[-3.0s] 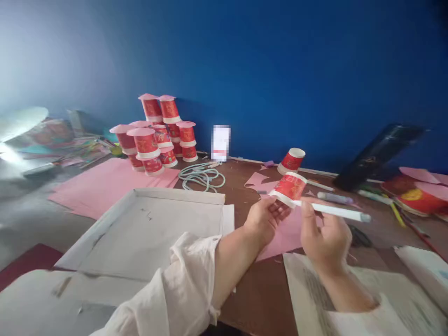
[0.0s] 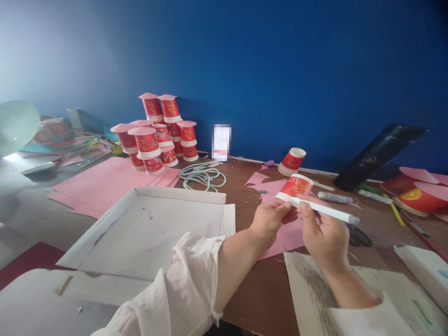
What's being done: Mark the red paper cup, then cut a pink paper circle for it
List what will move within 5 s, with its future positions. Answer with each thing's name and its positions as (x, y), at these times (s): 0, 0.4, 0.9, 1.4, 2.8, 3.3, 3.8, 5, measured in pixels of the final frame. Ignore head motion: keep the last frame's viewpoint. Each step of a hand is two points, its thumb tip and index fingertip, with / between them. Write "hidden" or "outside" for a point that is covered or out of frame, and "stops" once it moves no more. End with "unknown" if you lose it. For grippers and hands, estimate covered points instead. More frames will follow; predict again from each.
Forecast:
red paper cup: (295, 189) (294, 190) (293, 190) (293, 191) (293, 192) (304, 193) (293, 189) (293, 188)
white marker pen: (326, 210) (329, 208) (334, 208) (332, 209) (334, 209) (326, 211) hidden (328, 209)
right hand: (304, 204)/(298, 197) (306, 204)/(300, 198) (309, 203)/(304, 198) (309, 204)/(302, 198) (312, 203)/(307, 199) (310, 195)/(302, 197) unknown

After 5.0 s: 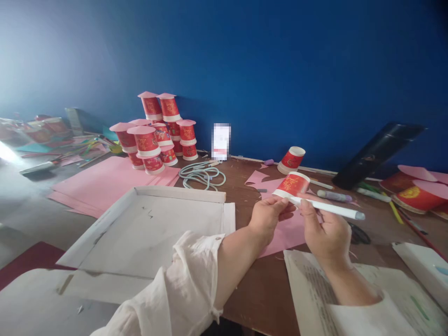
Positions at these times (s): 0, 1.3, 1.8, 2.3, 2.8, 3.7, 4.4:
white marker pen: (328, 207) (333, 209) (332, 209) (338, 207) (333, 206) (333, 208) (335, 205)

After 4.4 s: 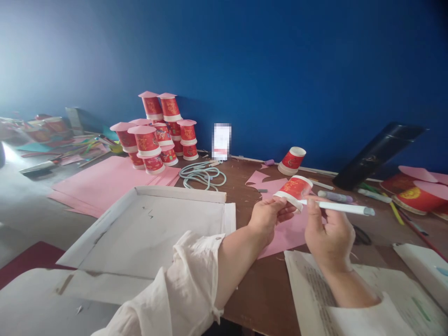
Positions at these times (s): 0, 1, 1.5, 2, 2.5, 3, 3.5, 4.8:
red paper cup: (294, 190) (292, 188) (308, 193) (295, 190) stops
white marker pen: (337, 206) (351, 214) (345, 214) (340, 213) (334, 212) (330, 211) (329, 211) (339, 211)
right hand: (311, 203)/(306, 196) (329, 198)/(324, 194) unknown

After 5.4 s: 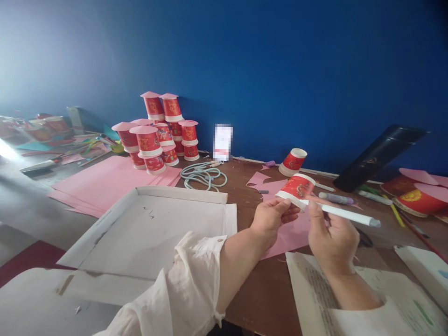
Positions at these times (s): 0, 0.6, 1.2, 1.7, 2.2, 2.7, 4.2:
white marker pen: (339, 212) (339, 211) (346, 219) (343, 220) (340, 221) (336, 222) (339, 218)
right hand: (313, 204)/(307, 197) (310, 204)/(305, 198) (328, 201)/(322, 194) unknown

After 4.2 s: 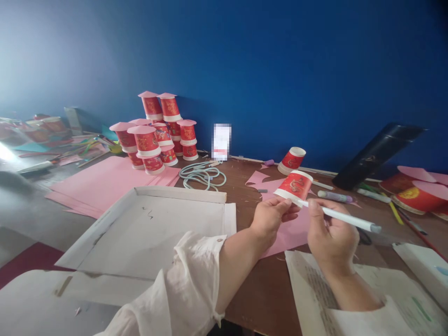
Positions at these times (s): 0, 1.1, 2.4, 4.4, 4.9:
white marker pen: (338, 216) (333, 210) (343, 212) hidden (329, 213)

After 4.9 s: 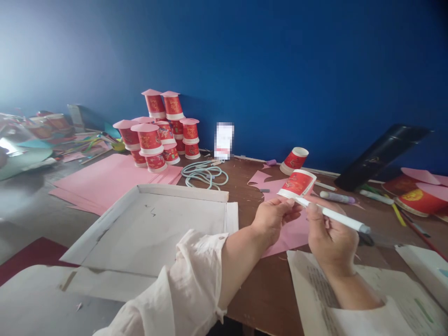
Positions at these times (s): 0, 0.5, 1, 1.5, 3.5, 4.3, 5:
red paper cup: (298, 186) (297, 186) (297, 187) (300, 186) (296, 182) (304, 193) (307, 192)
white marker pen: (332, 214) (332, 214) (334, 214) (345, 215) (342, 213) (326, 208) (328, 209)
left hand: (300, 195)/(296, 203) (300, 196)/(297, 203) (297, 194)/(293, 202) (288, 197)/(292, 196) (292, 195)/(295, 197) (328, 215)/(317, 218) (323, 211)/(319, 196)
right hand: (311, 206)/(304, 197) (313, 206)/(306, 198) (313, 206)/(305, 198) (321, 205)/(312, 198) (322, 199)/(333, 191) (314, 195)/(317, 190) (324, 194)/(314, 189)

